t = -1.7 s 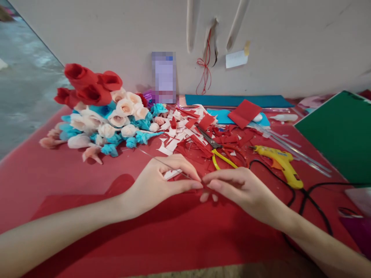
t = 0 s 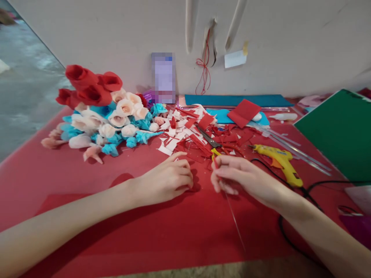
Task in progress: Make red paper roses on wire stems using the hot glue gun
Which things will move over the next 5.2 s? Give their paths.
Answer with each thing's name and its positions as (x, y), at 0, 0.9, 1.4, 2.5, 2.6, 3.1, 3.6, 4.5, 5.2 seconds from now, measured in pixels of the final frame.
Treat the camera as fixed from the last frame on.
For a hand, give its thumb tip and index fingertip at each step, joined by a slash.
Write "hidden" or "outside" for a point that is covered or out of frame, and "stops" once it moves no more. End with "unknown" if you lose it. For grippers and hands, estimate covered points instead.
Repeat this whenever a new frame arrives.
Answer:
wire stem with red paper tip: (230, 204) (219, 204) (211, 199) (214, 195) (214, 195) (207, 193) (207, 197) (205, 207) (216, 203)
red paper petal: hidden hidden hidden (209, 156) (209, 156) (202, 166) (204, 165) (204, 164) (215, 156)
left hand: (191, 187)/(192, 191) (191, 186)/(191, 191) (192, 173)/(193, 172) (183, 154)/(176, 167) (186, 156)/(178, 168) (200, 182)/(199, 192) (199, 178)/(200, 193) (198, 179)/(198, 190) (197, 177)/(196, 191)
right hand: (215, 170)/(219, 175) (206, 187)/(210, 192) (204, 189)/(207, 189) (215, 163)/(216, 165) (214, 163)/(215, 166) (206, 177)/(207, 180) (209, 176)/(210, 180) (210, 176)/(211, 179) (225, 163)/(225, 168)

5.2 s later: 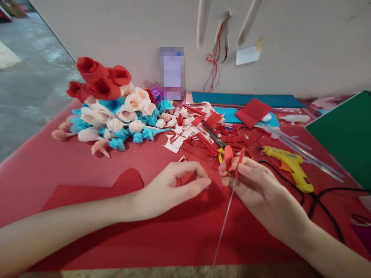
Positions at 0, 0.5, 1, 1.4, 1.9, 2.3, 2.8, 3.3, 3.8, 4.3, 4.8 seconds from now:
wire stem with red paper tip: (228, 205) (225, 203) (226, 189) (227, 189) (220, 200) (220, 190) (221, 193) (231, 193) (223, 195) hidden hidden
red paper petal: (228, 156) (224, 158) (218, 170) (217, 175) (214, 182) (207, 180) (208, 185) (223, 179) (216, 183) (216, 193) (214, 188)
left hand: (208, 176)/(205, 191) (203, 172)/(199, 175) (190, 147)/(191, 144) (209, 179)/(217, 156) (210, 181)/(221, 180) (209, 181)/(208, 177) (212, 189)/(217, 178) (219, 200)/(232, 178) (214, 185)/(228, 202) (215, 197)/(226, 203) (208, 187)/(226, 193)
right hand: (239, 164)/(239, 169) (231, 166)/(232, 172) (225, 185)/(227, 187) (221, 192)/(225, 194) (214, 207)/(217, 205) (216, 197)/(218, 197) (213, 197)/(216, 193) (222, 186)/(221, 185) (210, 207)/(218, 204) (207, 216)/(213, 208) (210, 198)/(207, 200)

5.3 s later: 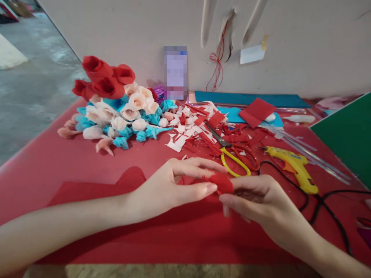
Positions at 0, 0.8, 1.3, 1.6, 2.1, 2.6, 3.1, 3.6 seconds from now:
wire stem with red paper tip: hidden (249, 213) (250, 218) (250, 217) (250, 216) (245, 206) (242, 198) (240, 192)
red paper petal: (220, 183) (223, 182) (223, 180) (223, 181) (223, 184) (220, 191) (214, 189) (212, 183)
left hand: (215, 186)/(232, 186) (216, 189)/(220, 190) (216, 185)/(218, 190) (216, 186)/(218, 190) (215, 189)/(217, 193) (215, 198)/(215, 198) (211, 193)/(215, 195) (209, 184)/(208, 186)
right hand: (217, 196)/(222, 213) (223, 195)/(228, 209) (223, 195)/(230, 211) (223, 196)/(227, 209) (223, 198)/(233, 213) (222, 201)/(233, 214) (223, 199)/(227, 209) (292, 162)/(294, 158)

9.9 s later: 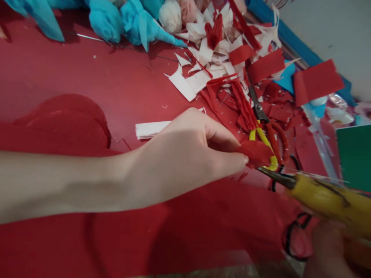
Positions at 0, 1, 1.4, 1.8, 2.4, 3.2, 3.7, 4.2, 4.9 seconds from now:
wire stem with red paper tip: (301, 172) (299, 172) (306, 169) (340, 201) hidden hidden hidden hidden hidden
red paper petal: (255, 153) (254, 152) (255, 153) (280, 171) hidden hidden hidden hidden hidden
yellow hot glue gun: hidden hidden hidden (330, 162) outside hidden hidden hidden hidden
left hand: (244, 161)/(227, 179) (244, 159)/(229, 179) (245, 160)/(226, 180) (276, 178)/(246, 199) unknown

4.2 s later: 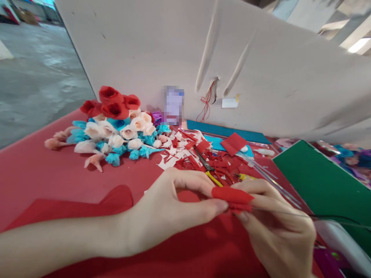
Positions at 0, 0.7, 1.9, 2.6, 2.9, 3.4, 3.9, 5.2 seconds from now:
wire stem with red paper tip: (275, 212) (274, 208) (265, 205) (263, 197) (262, 198) (269, 198) (263, 199) (265, 194)
left hand: (227, 203)/(223, 219) (228, 206)/(236, 215) (214, 205)/(240, 202) (219, 198)/(230, 209) (221, 199)/(227, 209) (226, 201)/(232, 210) (225, 200)/(226, 209) (216, 206)/(231, 211)
right hand: (231, 205)/(234, 205) (234, 204)/(236, 203) (235, 204)/(238, 203) (229, 199)/(233, 195) (232, 201)/(234, 197) (235, 203)/(235, 200) (230, 206)/(233, 200) (233, 200)/(233, 199)

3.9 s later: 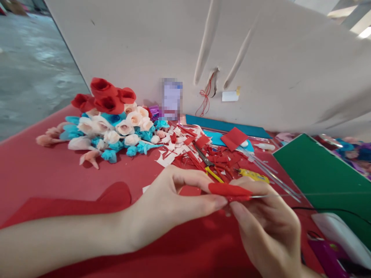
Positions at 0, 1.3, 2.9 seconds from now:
wire stem with red paper tip: (267, 196) (269, 191) (250, 181)
red paper petal: (230, 192) (228, 195) (226, 181)
left hand: (225, 197)/(227, 206) (216, 203)/(232, 209) (216, 189)/(216, 204)
right hand: (231, 203)/(234, 197) (233, 197)/(234, 197) (237, 210)/(242, 205)

